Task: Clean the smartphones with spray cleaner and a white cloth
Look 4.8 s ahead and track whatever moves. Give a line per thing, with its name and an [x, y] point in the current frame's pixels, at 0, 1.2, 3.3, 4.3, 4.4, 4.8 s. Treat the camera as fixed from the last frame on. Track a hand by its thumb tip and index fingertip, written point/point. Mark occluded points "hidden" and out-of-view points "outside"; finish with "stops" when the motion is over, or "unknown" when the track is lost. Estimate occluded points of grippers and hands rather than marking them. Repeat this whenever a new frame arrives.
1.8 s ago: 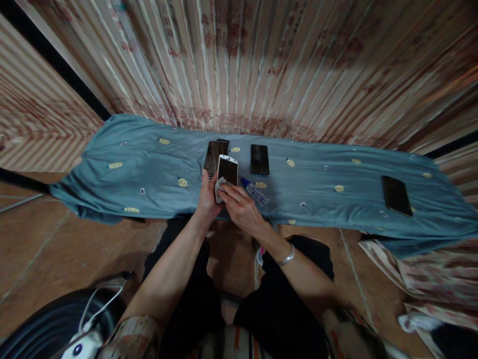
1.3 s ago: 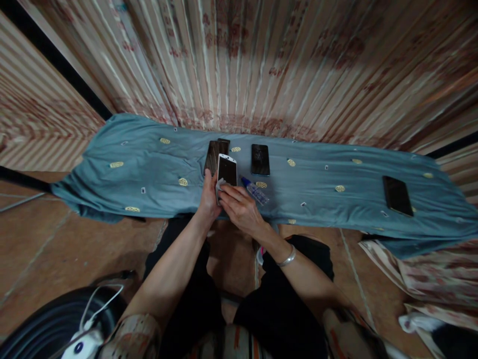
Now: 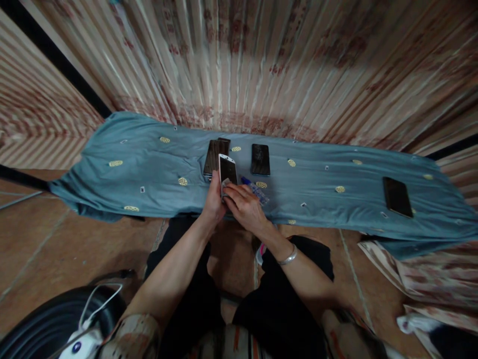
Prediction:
small white cloth: [226, 186] [248, 175] [225, 185] [235, 184] [237, 184] [248, 176]
left hand: [215, 172]/[231, 167] [223, 175]/[234, 172] [212, 169]/[233, 173] [204, 167]/[230, 163] [206, 169]/[231, 164] [215, 169]/[235, 168]
right hand: [225, 197]/[218, 191] [250, 178]/[244, 169] [227, 199]/[218, 191] [237, 197]/[228, 189] [240, 195]/[230, 188] [253, 186]/[241, 175]

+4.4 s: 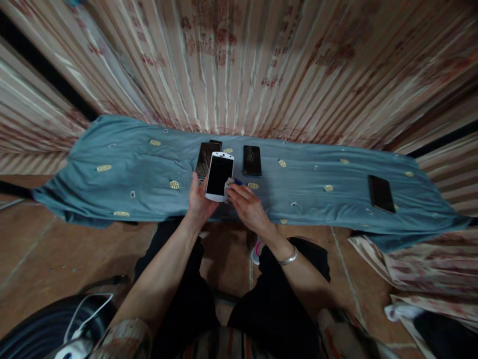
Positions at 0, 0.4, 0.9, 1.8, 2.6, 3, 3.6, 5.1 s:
white smartphone: [220, 177] [227, 182] [225, 183] [232, 189] [232, 191] [232, 191] [228, 181] [216, 176]
small white cloth: [228, 186] [238, 179] [233, 182] [240, 175] [229, 182] [229, 182] [217, 188] [210, 190]
left hand: [196, 172]/[221, 167] [206, 172]/[226, 170] [207, 173]/[226, 170] [220, 177]/[235, 174] [218, 179]/[233, 174] [218, 177]/[234, 176] [209, 176]/[228, 176] [194, 173]/[216, 167]
right hand: [231, 197]/[221, 191] [244, 188]/[232, 177] [238, 193]/[226, 182] [245, 189]/[233, 172] [235, 194]/[222, 181] [234, 196]/[220, 182] [224, 203]/[210, 191] [220, 206]/[204, 197]

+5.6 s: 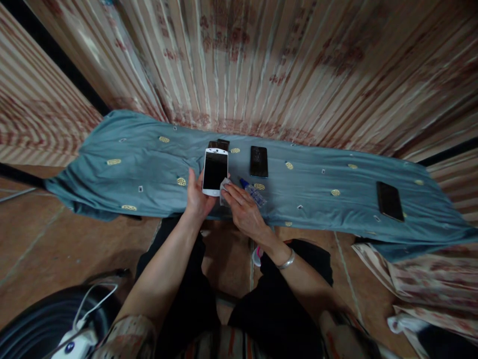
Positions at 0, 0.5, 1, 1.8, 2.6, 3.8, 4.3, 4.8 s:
white smartphone: [215, 172] [222, 176] [221, 177] [222, 176] [232, 183] hidden [232, 183] [225, 175]
small white cloth: [225, 187] [215, 189] [216, 190] [217, 189] [228, 172] [235, 166] [243, 170] [234, 177]
left hand: [190, 164]/[217, 163] [194, 170]/[221, 165] [193, 170]/[221, 164] [194, 168]/[222, 168] [216, 172]/[232, 169] unknown
right hand: [231, 203]/[216, 192] [224, 209]/[205, 198] [224, 208]/[207, 198] [224, 207]/[207, 196] [232, 190]/[220, 172] [237, 179]/[228, 163] [246, 177]/[241, 159] [237, 182]/[233, 167]

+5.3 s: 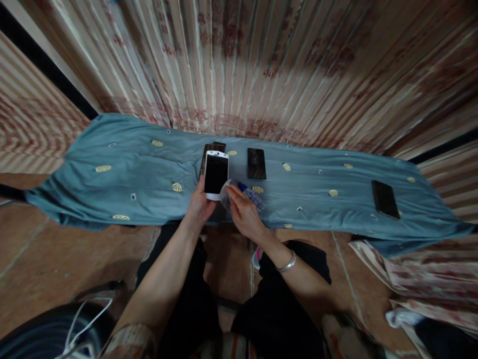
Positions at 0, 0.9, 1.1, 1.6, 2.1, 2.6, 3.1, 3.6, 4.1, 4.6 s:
white smartphone: [216, 176] [221, 181] [224, 183] [228, 184] [232, 189] [227, 183] [225, 183] [217, 178] [221, 179] [227, 182]
small white cloth: [226, 193] [218, 194] [215, 192] [225, 182] [231, 177] [229, 181] [230, 183] [221, 196] [239, 192] [243, 191]
left hand: [204, 175]/[215, 167] [199, 175]/[219, 169] [199, 175]/[221, 173] [203, 177]/[226, 173] [216, 180]/[234, 172] [209, 176]/[226, 169] [206, 173]/[224, 169] [199, 171]/[215, 171] [205, 174]/[219, 173] [212, 172]/[224, 170]
right hand: [231, 203]/[221, 186] [222, 203]/[210, 196] [219, 203]/[206, 196] [226, 196]/[215, 184] [236, 190]/[225, 175] [234, 194]/[224, 179] [236, 195]/[225, 181] [228, 205]/[213, 197] [240, 189]/[236, 184] [238, 187]/[236, 190]

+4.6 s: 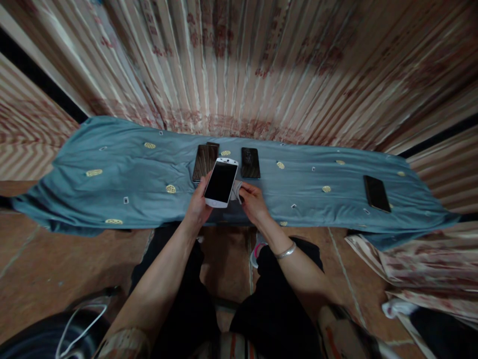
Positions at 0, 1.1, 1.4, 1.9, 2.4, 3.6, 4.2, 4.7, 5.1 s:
white smartphone: [221, 182] [222, 185] [222, 185] [220, 189] [223, 193] [219, 192] [219, 192] [226, 196] [228, 197]
small white cloth: [237, 190] [235, 182] [226, 179] [221, 173] [228, 176] [226, 181] [215, 189] [224, 176] [225, 175]
left hand: [205, 173]/[218, 170] [231, 189]/[221, 175] [225, 183]/[223, 178] [216, 179]/[225, 174] [218, 185]/[227, 177] [209, 180]/[222, 176] [210, 182]/[224, 176] [217, 185]/[229, 179] [220, 187]/[229, 178]
right hand: [232, 187]/[230, 190] [233, 182]/[228, 172] [228, 188]/[220, 171] [225, 190]/[217, 171] [232, 186]/[224, 167] [231, 190]/[221, 174] [221, 196]/[209, 182] [226, 191]/[216, 176] [226, 191]/[215, 176]

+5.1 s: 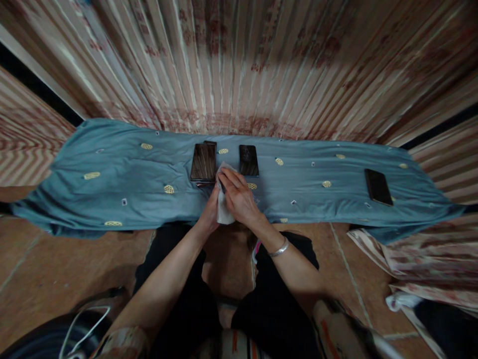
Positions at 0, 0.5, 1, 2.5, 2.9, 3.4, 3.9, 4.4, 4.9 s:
white smartphone: [226, 195] [223, 193] [219, 191] [217, 189] [216, 188] stops
small white cloth: [222, 174] [218, 179] [215, 188] [218, 188] [214, 189] [211, 189] [212, 192] stops
left hand: [218, 186]/[227, 177] [211, 183]/[225, 175] [207, 182]/[222, 176] [206, 178]/[221, 172] [206, 176]/[218, 179] [201, 176]/[213, 177] stops
right hand: [224, 190]/[212, 174] [222, 192]/[210, 179] [221, 197]/[207, 185] [224, 199]/[209, 185] [220, 203]/[204, 192] [216, 206]/[199, 198] [215, 209]/[199, 201] [217, 208]/[200, 199] [218, 207]/[203, 196]

